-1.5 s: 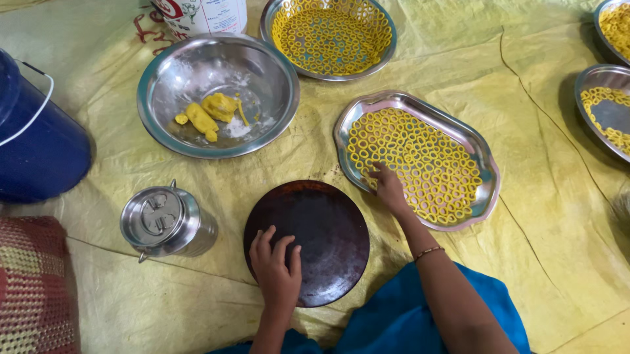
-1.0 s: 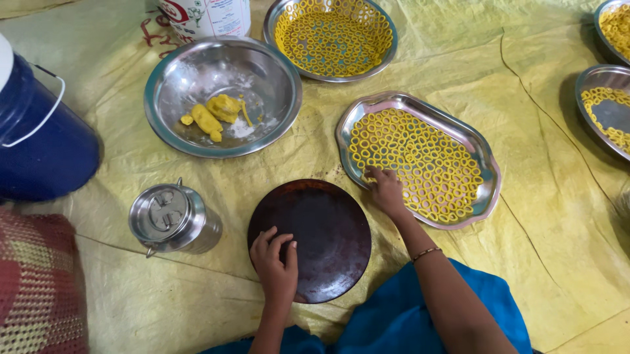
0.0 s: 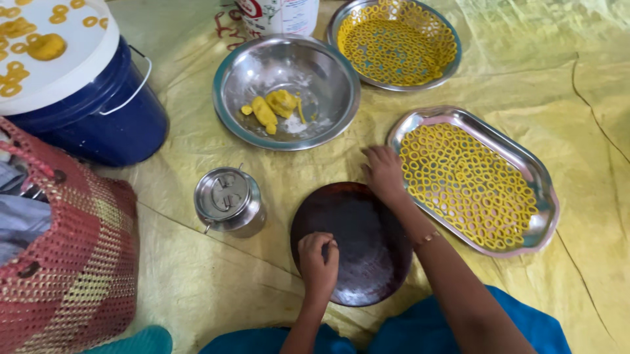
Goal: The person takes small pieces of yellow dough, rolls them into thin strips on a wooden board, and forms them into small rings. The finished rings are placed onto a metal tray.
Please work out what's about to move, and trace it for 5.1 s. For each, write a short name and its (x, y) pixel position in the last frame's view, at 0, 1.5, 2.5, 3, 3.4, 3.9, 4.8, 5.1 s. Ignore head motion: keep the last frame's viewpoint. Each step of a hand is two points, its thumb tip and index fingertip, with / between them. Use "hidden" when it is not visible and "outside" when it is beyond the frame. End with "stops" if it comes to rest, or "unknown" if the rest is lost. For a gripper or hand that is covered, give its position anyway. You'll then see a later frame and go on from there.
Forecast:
thin yellow dough strip: (300, 110) (292, 148) (371, 252) (367, 259) (364, 264) (351, 218) (388, 246) (354, 256)
left hand: (333, 242)/(331, 240) (330, 237)/(327, 231) (388, 267)/(370, 233) (405, 218)/(393, 183) (416, 307)/(402, 256) (411, 209)/(393, 173) (414, 226)/(398, 188) (417, 257)/(408, 217)
right hand: (363, 167)/(364, 149) (295, 148)/(296, 143) (415, 236)/(417, 230) (421, 206)/(423, 200) (416, 211)/(416, 205) (426, 203)/(427, 199) (432, 201)/(430, 196) (430, 200)/(429, 197)

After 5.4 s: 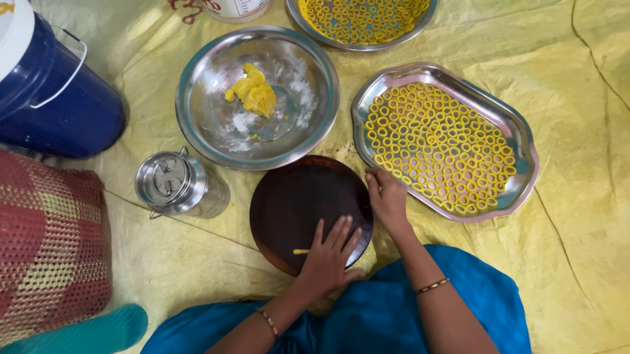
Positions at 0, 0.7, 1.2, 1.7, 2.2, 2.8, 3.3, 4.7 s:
thin yellow dough strip: (307, 252) (315, 252) (331, 221) (298, 232) (334, 218) (338, 209) (334, 236) (320, 212)
left hand: (365, 273)/(358, 229) (375, 275)/(371, 230) (356, 200)/(348, 164) (357, 239)/(347, 197) (339, 226)/(338, 211) (349, 192)/(331, 160) (348, 246)/(330, 206) (356, 202)/(341, 165)

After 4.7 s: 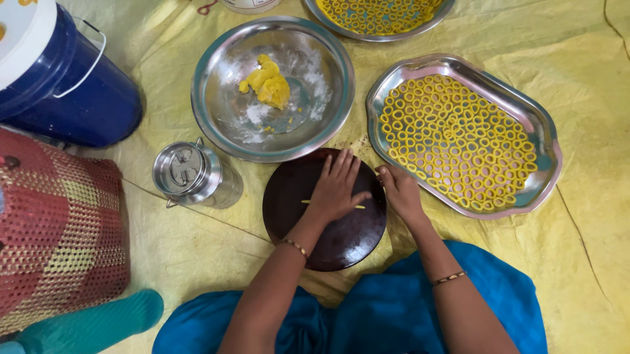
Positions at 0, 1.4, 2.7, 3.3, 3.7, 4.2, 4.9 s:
thin yellow dough strip: (333, 205) (323, 211) (337, 219) (344, 213) (354, 204) (358, 210) (346, 233)
left hand: (370, 195)/(355, 158) (381, 208)/(366, 167) (371, 231)/(367, 189) (371, 206)/(360, 194) (363, 200)/(342, 166) (367, 207)/(344, 170) (382, 258)/(368, 212)
right hand: (383, 169)/(380, 169) (388, 165)/(384, 166) (396, 162)/(391, 162) (396, 163)/(389, 165) (394, 164)/(388, 166) (390, 165)/(385, 165) (389, 165)/(382, 167)

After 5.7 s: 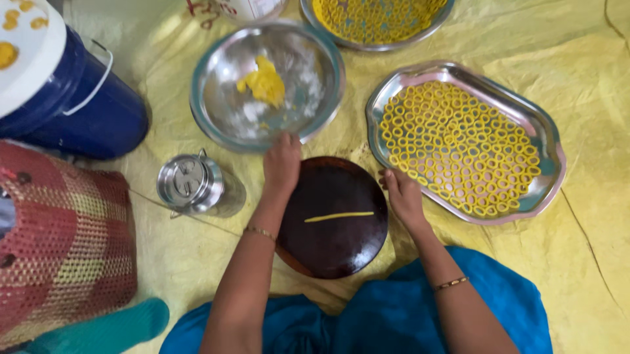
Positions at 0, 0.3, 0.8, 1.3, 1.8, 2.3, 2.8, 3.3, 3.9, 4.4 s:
thin yellow dough strip: (339, 214) (339, 214) (346, 239) (339, 211) (338, 216) (335, 225) (332, 238) stops
left hand: (292, 144)/(293, 139) (352, 189)/(338, 153) (359, 252)/(348, 210) (343, 206)/(330, 171) (338, 214)/(321, 177) (340, 239)/(332, 195) (261, 255)/(265, 256) (279, 285)/(273, 274) (261, 330)/(254, 320) outside
right hand: (388, 172)/(383, 173) (387, 173)/(382, 175) (385, 175)/(380, 176) (385, 173)/(379, 175) (381, 175)/(376, 177) (380, 176)/(375, 178) (374, 208)/(375, 207) (372, 290)/(375, 284) outside outside

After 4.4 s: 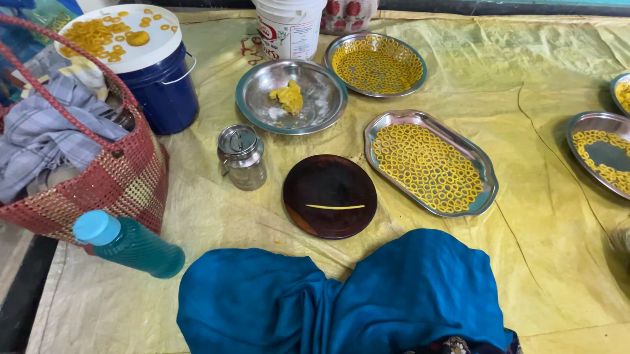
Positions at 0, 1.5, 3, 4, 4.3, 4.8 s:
thin yellow dough strip: (335, 207) (335, 207) (332, 186) (333, 190) (332, 208) (326, 185)
left hand: (274, 319)/(280, 314) (274, 274)/(279, 274) (285, 184)/(278, 183) (283, 194)/(287, 194) (276, 187)/(283, 193) (276, 184)/(283, 194)
right hand: (479, 305)/(477, 307) (510, 294)/(511, 294) (295, 147)/(305, 125) (278, 159)/(287, 136) (278, 197)/(284, 172) (287, 134)/(297, 114)

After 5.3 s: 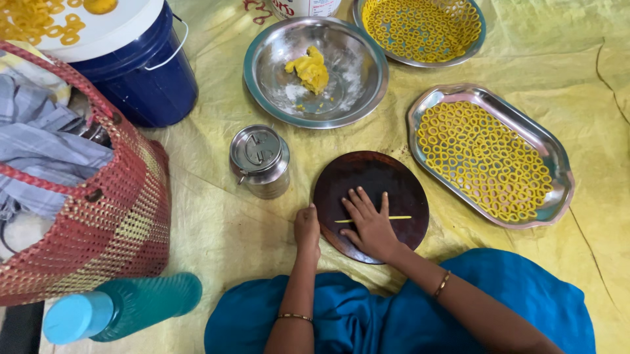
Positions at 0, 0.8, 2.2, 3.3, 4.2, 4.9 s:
thin yellow dough strip: (373, 218) (375, 216) (371, 185) (383, 177) (381, 193) (381, 203)
left hand: (312, 204)/(316, 210) (313, 206)/(317, 212) (326, 194)/(315, 190) (330, 190)/(324, 186) stops
right hand: (341, 231)/(344, 199) (366, 221)/(378, 189) (357, 159)/(366, 130) (373, 155)/(381, 123) (371, 184)/(377, 154) (358, 209)/(357, 176)

